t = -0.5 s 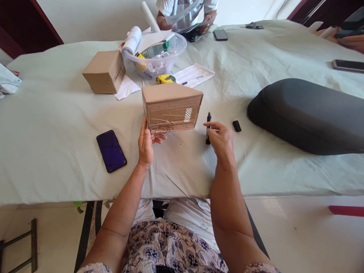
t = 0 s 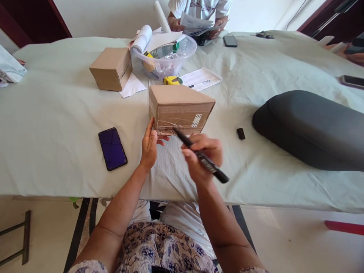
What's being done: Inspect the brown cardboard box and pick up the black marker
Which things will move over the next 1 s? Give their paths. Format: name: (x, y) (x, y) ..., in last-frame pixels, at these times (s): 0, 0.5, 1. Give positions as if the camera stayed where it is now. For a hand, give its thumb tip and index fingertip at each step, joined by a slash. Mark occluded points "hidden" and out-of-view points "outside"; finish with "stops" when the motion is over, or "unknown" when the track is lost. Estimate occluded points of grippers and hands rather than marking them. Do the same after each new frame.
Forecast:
left hand: (154, 129)/(154, 117) (147, 127)/(154, 118) (135, 127)/(154, 120)
right hand: (184, 149)/(191, 146) (182, 139)/(181, 145) (182, 142)/(185, 138)

